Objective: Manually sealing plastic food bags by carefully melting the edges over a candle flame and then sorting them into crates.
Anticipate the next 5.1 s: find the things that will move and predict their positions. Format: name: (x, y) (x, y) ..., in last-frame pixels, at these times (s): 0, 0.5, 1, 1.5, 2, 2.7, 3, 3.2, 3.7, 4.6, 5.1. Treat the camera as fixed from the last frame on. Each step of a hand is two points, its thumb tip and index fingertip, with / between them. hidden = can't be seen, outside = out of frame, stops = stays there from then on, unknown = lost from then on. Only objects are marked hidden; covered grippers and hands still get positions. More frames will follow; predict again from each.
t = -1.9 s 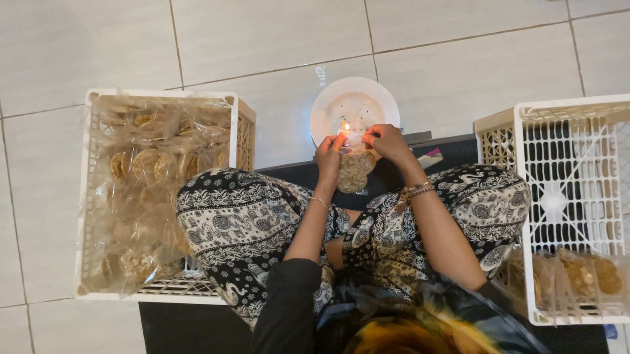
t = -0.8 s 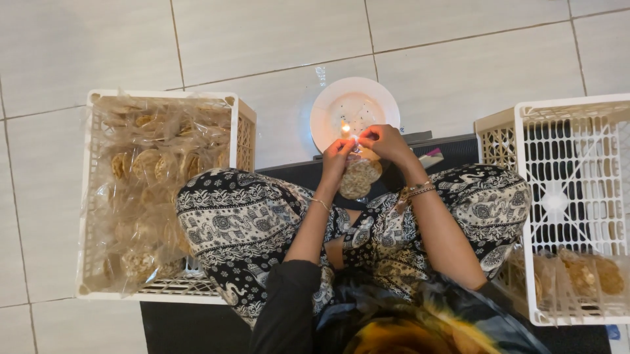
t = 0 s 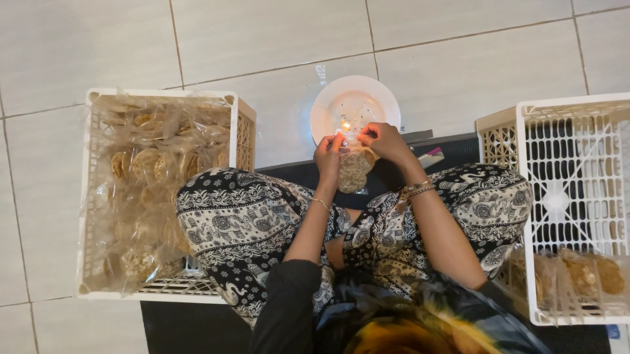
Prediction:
left hand: (339, 135)/(341, 137) (340, 134)/(342, 138) (343, 135)/(343, 138) (345, 134)/(346, 138) (353, 139)/(354, 143) (355, 139)/(356, 143) (355, 140)/(357, 144) (351, 139)/(352, 144) (344, 136)/(347, 140) (354, 139)/(355, 144) (357, 141)/(359, 146)

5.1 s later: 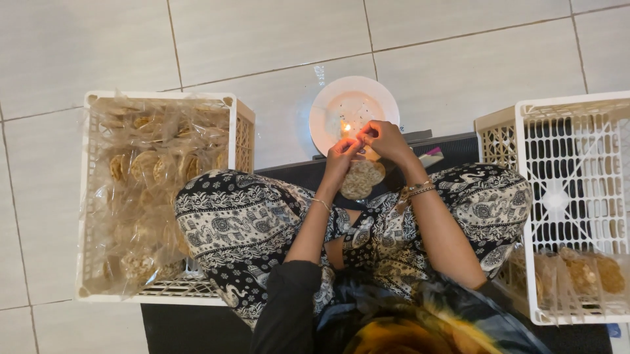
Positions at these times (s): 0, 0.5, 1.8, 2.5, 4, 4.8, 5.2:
clear plastic bag of round crackers: (361, 176) (361, 176) (352, 168) (347, 165) (333, 164) (340, 170) (344, 174)
left hand: (359, 140)/(360, 145) (360, 141)/(361, 145) (333, 134)/(336, 138) (324, 132)/(327, 139) (305, 141)/(307, 146) (315, 144)/(318, 148) (325, 148)/(329, 152)
right hand: (364, 138)/(362, 138) (361, 140)/(359, 138) (363, 138)/(365, 136) (365, 138)/(364, 136) (366, 139)/(366, 136) (364, 151)/(362, 146) (359, 155)/(364, 150)

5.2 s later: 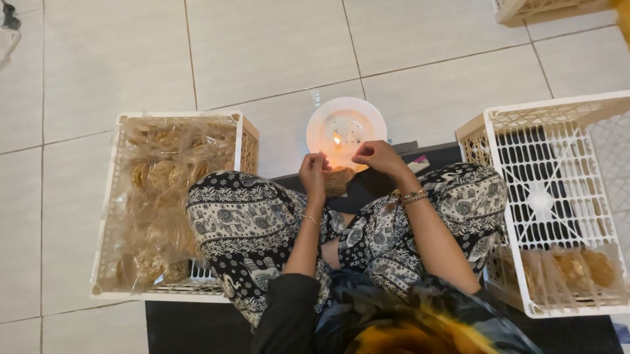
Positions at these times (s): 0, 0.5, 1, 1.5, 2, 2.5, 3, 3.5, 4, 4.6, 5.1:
clear plastic bag of round crackers: (339, 177) (337, 181) (341, 180) (345, 179) (350, 178) (353, 176) (350, 176) (350, 176) (345, 176) (339, 175) (337, 175)
left hand: (321, 153)/(324, 156) (323, 157)/(325, 160) (329, 157)/(331, 161) (335, 157)/(337, 159) (342, 157)/(343, 161) (345, 156)/(344, 159) (334, 153)/(336, 155) (339, 151)/(338, 152) (326, 150)/(328, 152) (315, 148)/(321, 154) (308, 150)/(314, 153)
right hand: (352, 160)/(356, 157) (350, 170)/(352, 163) (351, 168)/(348, 157) (349, 166)/(348, 159) stops

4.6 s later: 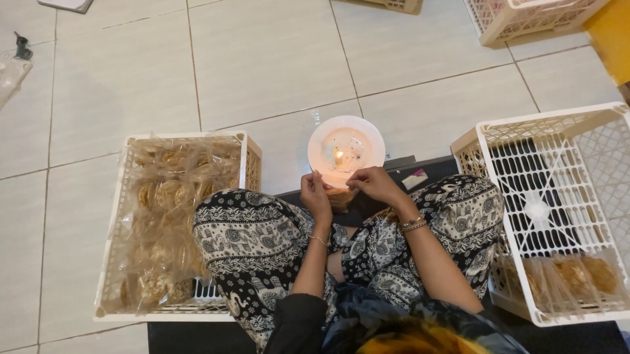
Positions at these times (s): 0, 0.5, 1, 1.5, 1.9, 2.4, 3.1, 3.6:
clear plastic bag of round crackers: (340, 197) (337, 196) (345, 198) (356, 193) (359, 199) (373, 189) outside (620, 260)
left hand: (315, 171)/(321, 176) (308, 172)/(315, 176) (324, 170)/(328, 175) (351, 173)/(347, 177) (353, 179)/(346, 188) (320, 175)/(334, 174) (306, 172)/(317, 168) (302, 173)/(315, 170)
right hand: (350, 185)/(348, 185) (351, 185)/(347, 185) (346, 193)/(345, 190) (359, 176)/(357, 177) (359, 197)/(357, 185) (384, 191)/(383, 181) outside outside

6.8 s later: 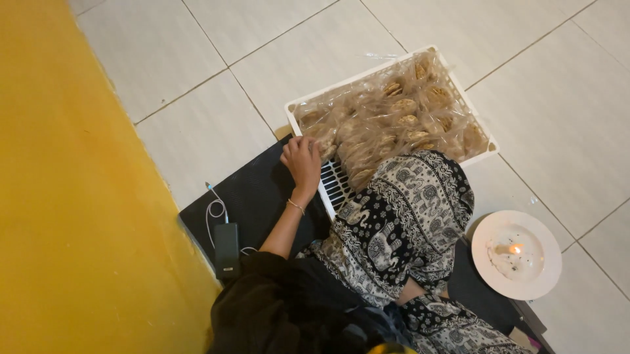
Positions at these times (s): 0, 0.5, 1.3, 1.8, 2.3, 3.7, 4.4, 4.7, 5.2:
clear plastic bag of round crackers: (321, 146) (326, 145) (541, 279) (494, 293) (507, 290) (511, 282) (501, 285) (502, 284) (503, 295)
left hand: (320, 142)/(316, 143) (317, 138)/(316, 137) (540, 261)/(548, 254) (504, 293)/(507, 283) (511, 277)/(512, 278) (499, 268)/(513, 268) (488, 269)/(504, 270) (490, 268)/(505, 265) (494, 309)/(511, 275)

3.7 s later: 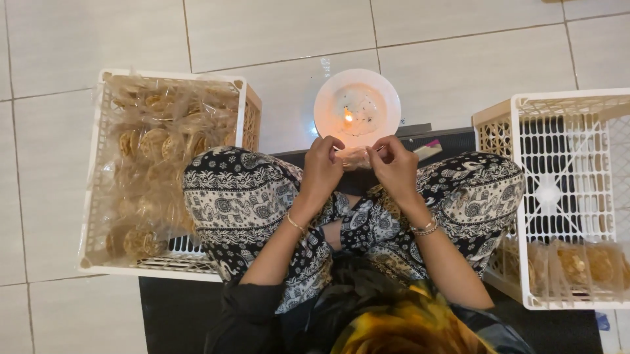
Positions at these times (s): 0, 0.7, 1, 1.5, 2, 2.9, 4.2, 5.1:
clear plastic bag of round crackers: (354, 157) (357, 163) (356, 161) (367, 164) (365, 159) (356, 154) (365, 158) (366, 164)
left hand: (337, 160)/(342, 149) (338, 166)/(345, 152) (337, 163)/(341, 148) (369, 185)/(355, 145) (359, 176)/(350, 157) (339, 167)/(332, 152) (344, 167)/(339, 153) (359, 180)/(348, 163)
right hand: (367, 148)/(373, 149) (377, 158)/(373, 150) (372, 162)/(376, 161) (389, 156)/(392, 159) (409, 145)/(415, 152) (411, 134)/(420, 137) (404, 133)/(402, 149) (399, 135)/(400, 138)

